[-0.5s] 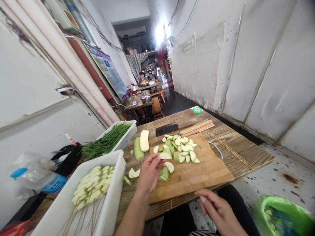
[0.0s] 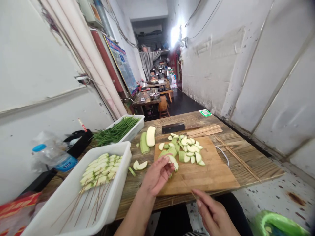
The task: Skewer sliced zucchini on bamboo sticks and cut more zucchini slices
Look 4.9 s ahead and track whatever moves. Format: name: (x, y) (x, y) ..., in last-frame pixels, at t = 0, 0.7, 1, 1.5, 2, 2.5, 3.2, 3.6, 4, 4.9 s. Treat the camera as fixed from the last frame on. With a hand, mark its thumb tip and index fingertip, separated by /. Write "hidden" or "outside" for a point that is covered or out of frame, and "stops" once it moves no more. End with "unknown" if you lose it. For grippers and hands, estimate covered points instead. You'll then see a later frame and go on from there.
bamboo skewer: (193, 194) (190, 189) (191, 190) (191, 191) (187, 181) (190, 178) (190, 176) (189, 175) (192, 177) (201, 190)
half-moon zucchini slice: (172, 159) (168, 159) (170, 159) (172, 160) (179, 155) (182, 155) (184, 156) (185, 157) (188, 162) (197, 173)
left hand: (169, 158)/(170, 154) (167, 158)/(168, 156) (168, 158)/(169, 156) (170, 158)/(171, 157) (178, 151)/(179, 153) (181, 151)/(182, 151) (183, 153)/(184, 153) (184, 153)/(184, 153) (186, 156)/(186, 157) (194, 168)/(195, 169)
right hand: (198, 201)/(190, 191) (197, 204)/(189, 189) (198, 205)/(189, 190) (197, 202)/(188, 189) (190, 183)/(183, 180) (191, 182)/(184, 180) (192, 180)/(184, 177) (192, 179)/(184, 177) (191, 177)/(183, 176) (196, 181)/(193, 190)

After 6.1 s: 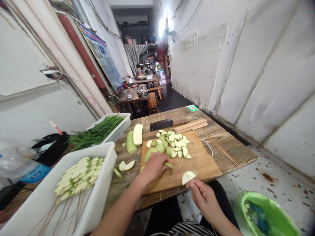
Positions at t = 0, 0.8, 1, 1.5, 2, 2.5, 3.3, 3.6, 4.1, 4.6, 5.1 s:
bamboo skewer: (193, 189) (183, 196) (183, 195) (183, 194) (183, 193) (184, 193) (182, 191) (177, 188) (177, 188) (180, 189) (181, 188)
half-moon zucchini slice: (188, 177) (179, 189) (179, 189) (179, 188) (180, 189) (181, 189) (179, 186) (175, 183) (175, 184) (178, 185) (179, 184)
half-moon zucchini slice: (168, 165) (157, 160) (157, 160) (158, 160) (158, 160) (159, 160) (164, 162) (163, 157) (162, 158) (166, 158) (169, 159)
left hand: (170, 167)/(169, 164) (157, 158)/(160, 156) (157, 157)/(160, 156) (158, 157)/(161, 156) (159, 156)/(162, 156) (160, 156)/(162, 156) (164, 157)/(167, 157) (162, 153)/(165, 152) (161, 154)/(164, 152) (165, 153)/(169, 152) (168, 155)/(171, 153)
right hand: (190, 182)/(187, 189) (182, 194)/(180, 204) (181, 194)/(181, 205) (182, 194)/(180, 204) (183, 194)/(181, 204) (183, 194)/(182, 204) (181, 190)/(179, 201) (176, 188)/(175, 198) (176, 190)/(174, 199) (178, 190)/(176, 200) (179, 189)/(177, 199)

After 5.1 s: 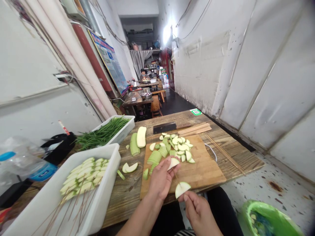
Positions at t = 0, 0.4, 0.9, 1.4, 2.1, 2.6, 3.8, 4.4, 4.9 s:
bamboo skewer: (184, 193) (183, 193) (186, 189) (186, 190) (186, 192) (190, 189) (181, 198) (177, 202) (178, 203)
half-moon zucchini slice: (183, 189) (182, 189) (183, 184) (183, 184) (184, 186) (188, 183) (178, 193) (175, 200) (174, 200)
half-moon zucchini slice: (173, 163) (173, 164) (177, 169) (179, 169) (178, 169) (185, 173) (173, 183) (168, 191) (169, 190)
left hand: (172, 158)/(174, 157) (172, 160)/(175, 159) (173, 161)/(180, 162) (177, 164)/(180, 164) (180, 167)/(180, 165) (178, 174)/(178, 167) (152, 172)/(152, 165) (151, 167)/(153, 165) (152, 166)/(154, 165)
right hand: (183, 194)/(180, 204) (183, 194)/(180, 204) (185, 190)/(181, 200) (184, 191)/(181, 200) (186, 195)/(181, 203) (190, 191)/(186, 198) (181, 199)/(178, 208) (178, 207)/(176, 218) (178, 206)/(175, 216)

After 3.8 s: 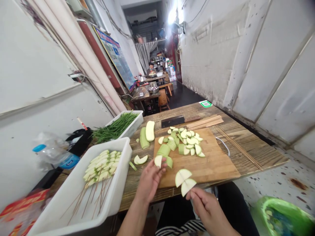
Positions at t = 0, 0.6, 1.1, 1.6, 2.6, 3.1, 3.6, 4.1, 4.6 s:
half-moon zucchini slice: (188, 187) (185, 193) (184, 193) (185, 193) (187, 188) (186, 190) (187, 188) stops
half-moon zucchini slice: (183, 176) (178, 184) (178, 183) (179, 183) (181, 178) (181, 179) (182, 177) stops
half-moon zucchini slice: (158, 161) (162, 161) (163, 161) (165, 162) (173, 159) (172, 160) (174, 159) (176, 160) (177, 161)
left hand: (162, 165)/(161, 158) (160, 160)/(162, 158) (161, 160)/(163, 158) (163, 160)/(165, 159) (170, 156)/(173, 158) (169, 156)/(172, 158) (172, 157)/(173, 158) (174, 157)/(176, 158) (174, 158)/(176, 159)
right hand: (191, 193)/(188, 201) (188, 200)/(186, 210) (188, 199)/(186, 209) (188, 199)/(187, 209) (188, 195)/(187, 205) (189, 198)/(186, 207) (190, 196)/(187, 204) stops

